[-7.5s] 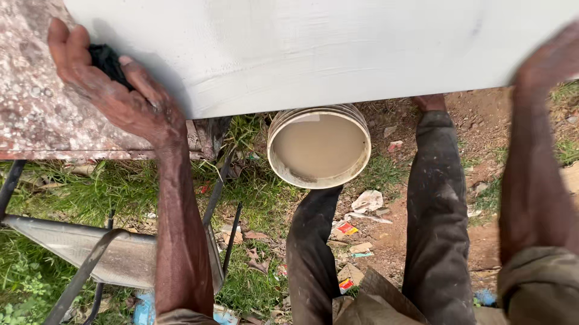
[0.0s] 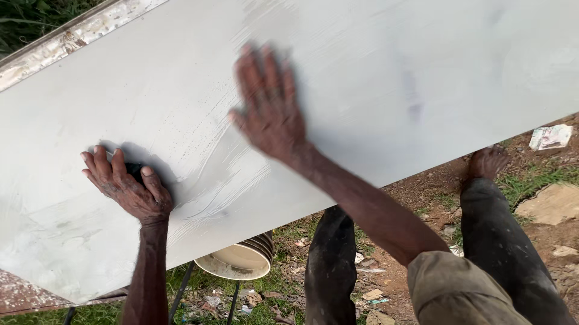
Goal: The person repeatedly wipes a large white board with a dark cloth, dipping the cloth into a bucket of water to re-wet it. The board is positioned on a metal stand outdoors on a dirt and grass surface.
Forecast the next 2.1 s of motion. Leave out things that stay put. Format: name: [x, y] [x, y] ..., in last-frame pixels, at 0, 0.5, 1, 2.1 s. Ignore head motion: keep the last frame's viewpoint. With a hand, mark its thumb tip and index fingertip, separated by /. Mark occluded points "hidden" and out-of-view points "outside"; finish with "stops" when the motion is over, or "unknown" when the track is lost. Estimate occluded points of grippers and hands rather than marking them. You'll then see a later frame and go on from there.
dark cloth: [131, 172] [131, 168] [279, 100] [260, 106]
left hand: [144, 168]/[119, 150] [151, 160]/[124, 136] [282, 99]/[275, 71] [273, 104]/[256, 77]
right hand: [254, 129]/[260, 83] [374, 69]/[422, 35] [499, 63]/[567, 42] [573, 70]/outside

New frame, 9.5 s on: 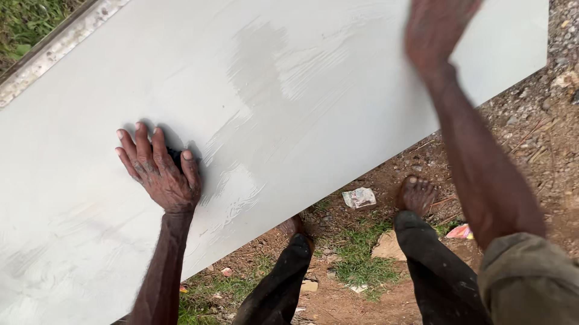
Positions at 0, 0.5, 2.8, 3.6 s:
dark cloth: [173, 157] [186, 155] [171, 147] [169, 151]
left hand: [186, 152]/[159, 131] [197, 147]/[167, 127] [172, 131]/[142, 105] [177, 128]/[147, 100]

